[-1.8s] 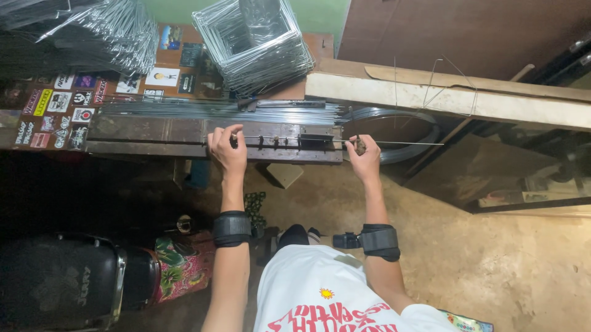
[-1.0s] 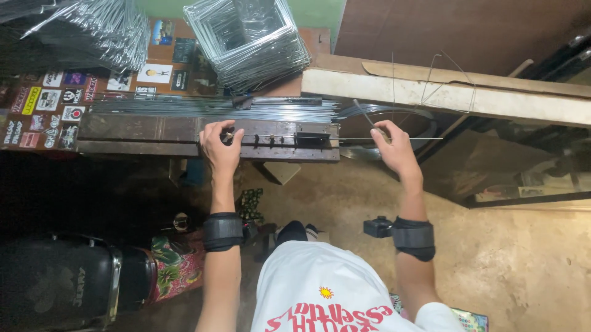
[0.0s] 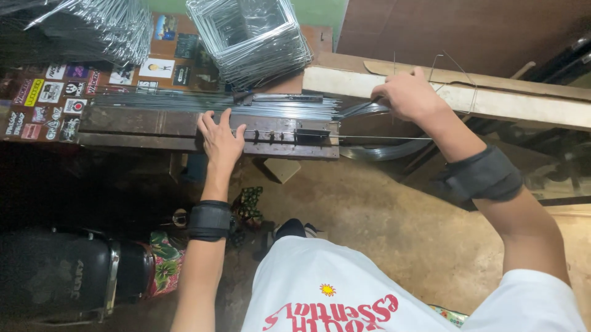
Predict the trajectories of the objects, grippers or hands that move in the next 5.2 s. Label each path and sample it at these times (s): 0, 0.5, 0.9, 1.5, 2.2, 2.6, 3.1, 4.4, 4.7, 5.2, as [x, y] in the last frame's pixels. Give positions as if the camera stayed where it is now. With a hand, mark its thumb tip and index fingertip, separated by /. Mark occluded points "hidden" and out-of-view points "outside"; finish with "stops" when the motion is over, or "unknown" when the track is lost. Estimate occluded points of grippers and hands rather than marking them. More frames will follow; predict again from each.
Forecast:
dark metal rod bending tool: [374, 102] [354, 112] [352, 109] [348, 109] [350, 110] [351, 113] [353, 116] [349, 112] stops
right hand: [387, 106]/[376, 100] [362, 117]/[354, 114] [357, 113]/[350, 110] [355, 111]/[344, 110] [358, 111]/[344, 111] [357, 116]/[347, 116] [352, 124]/[355, 113] [343, 123]/[355, 109] stops

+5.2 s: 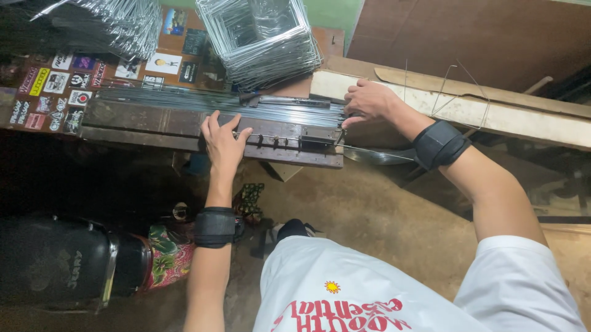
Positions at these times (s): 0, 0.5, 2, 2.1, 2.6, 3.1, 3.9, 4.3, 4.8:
thin silver metal wire: [339, 145] [340, 145] [334, 148] [334, 147] [330, 145] [329, 143] stops
dark metal rod bending tool: [351, 118] [353, 122] [364, 146] [364, 147] [361, 151] [358, 155] stops
right hand: [345, 131]/[355, 116] [346, 132]/[365, 119] [352, 145]/[369, 150] [352, 146]/[369, 152] [348, 148]/[364, 156] [348, 150]/[362, 159] stops

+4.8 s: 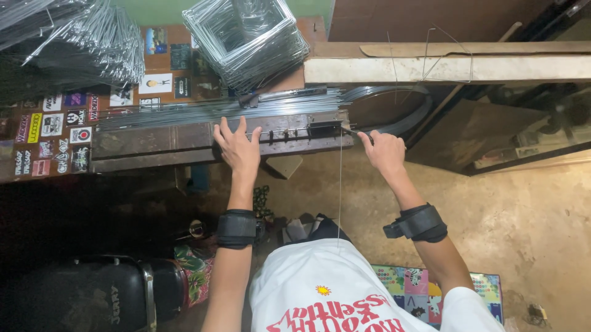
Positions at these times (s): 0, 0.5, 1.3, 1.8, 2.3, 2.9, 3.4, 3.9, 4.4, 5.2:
thin silver metal wire: [342, 128] [342, 129] [342, 128] [342, 128] [343, 128] [343, 126] [329, 126] [301, 132] stops
dark metal rod bending tool: [370, 137] [372, 137] [369, 155] [354, 168] [356, 166] [357, 166] [369, 146] [346, 138] stops
left hand: [260, 130]/[243, 118] [260, 130]/[244, 119] [259, 131]/[244, 120] [258, 131]/[241, 119] [259, 131]/[242, 120] [267, 132]/[259, 134] [276, 142]/[267, 140] [291, 143]/[287, 128] [300, 137]/[298, 124] [302, 138]/[298, 126]
right hand: [360, 134]/[373, 142] [362, 134]/[375, 137] [357, 161]/[369, 159] [342, 173]/[345, 167] [343, 173]/[342, 165] [342, 171]/[343, 160] [364, 138]/[363, 129] [354, 128]/[346, 124] [351, 128]/[343, 123] [350, 133]/[342, 118]

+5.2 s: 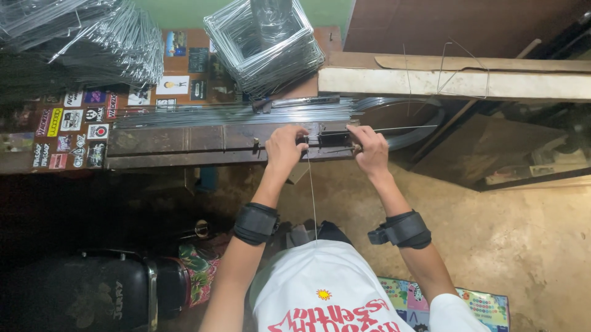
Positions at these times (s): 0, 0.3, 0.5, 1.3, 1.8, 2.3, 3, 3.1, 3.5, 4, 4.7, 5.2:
dark metal rod bending tool: [349, 147] [344, 147] [343, 147] [341, 147] [345, 149] [379, 139] [383, 114] [382, 113] [376, 112] [367, 108] [366, 111] [376, 118]
right hand: [357, 142]/[350, 127] [351, 140]/[350, 128] [349, 140]/[351, 127] [350, 142]/[352, 127] [349, 144]/[351, 129] [374, 138]/[380, 121] [367, 129]/[383, 119] [367, 129]/[383, 117] [365, 130]/[378, 113] [359, 129]/[363, 106] [360, 129]/[367, 110] [364, 129]/[383, 121]

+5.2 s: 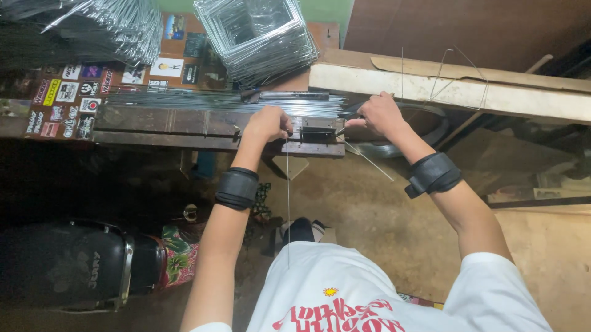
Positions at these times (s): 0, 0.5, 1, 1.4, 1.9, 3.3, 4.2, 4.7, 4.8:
dark metal rod bending tool: [361, 118] [368, 126] [372, 131] [370, 125] [372, 131] [366, 152] [363, 153] [366, 149] [366, 147]
right hand: [347, 128]/[368, 121] [349, 131]/[373, 132] [350, 133]/[377, 138] [351, 132]/[375, 132] [351, 135]/[376, 138] [351, 143]/[370, 157] [349, 143]/[364, 160] [348, 145]/[364, 153] [350, 145]/[365, 151]

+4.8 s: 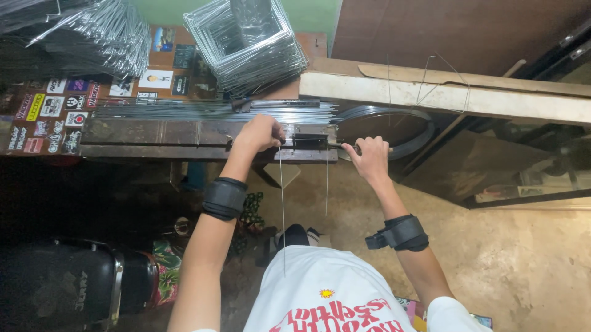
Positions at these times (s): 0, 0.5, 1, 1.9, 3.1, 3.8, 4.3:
thin silver metal wire: [280, 140] [280, 141] [280, 138] [308, 171] [262, 174] [266, 178] [267, 181]
dark metal rod bending tool: [359, 148] [354, 151] [337, 142] [327, 139] [326, 137] [334, 137] [335, 136]
left hand: [278, 146]/[281, 137] [279, 147]/[281, 138] [280, 144]/[283, 131] [311, 133]/[313, 130] [257, 132]/[259, 128] [261, 137]/[263, 132] [263, 140]/[263, 131]
right hand: [344, 147]/[359, 152] [341, 155]/[347, 153] [327, 153]/[329, 153] [337, 143]/[333, 133] [338, 142]/[329, 132] [343, 138]/[335, 130] [343, 137]/[338, 129]

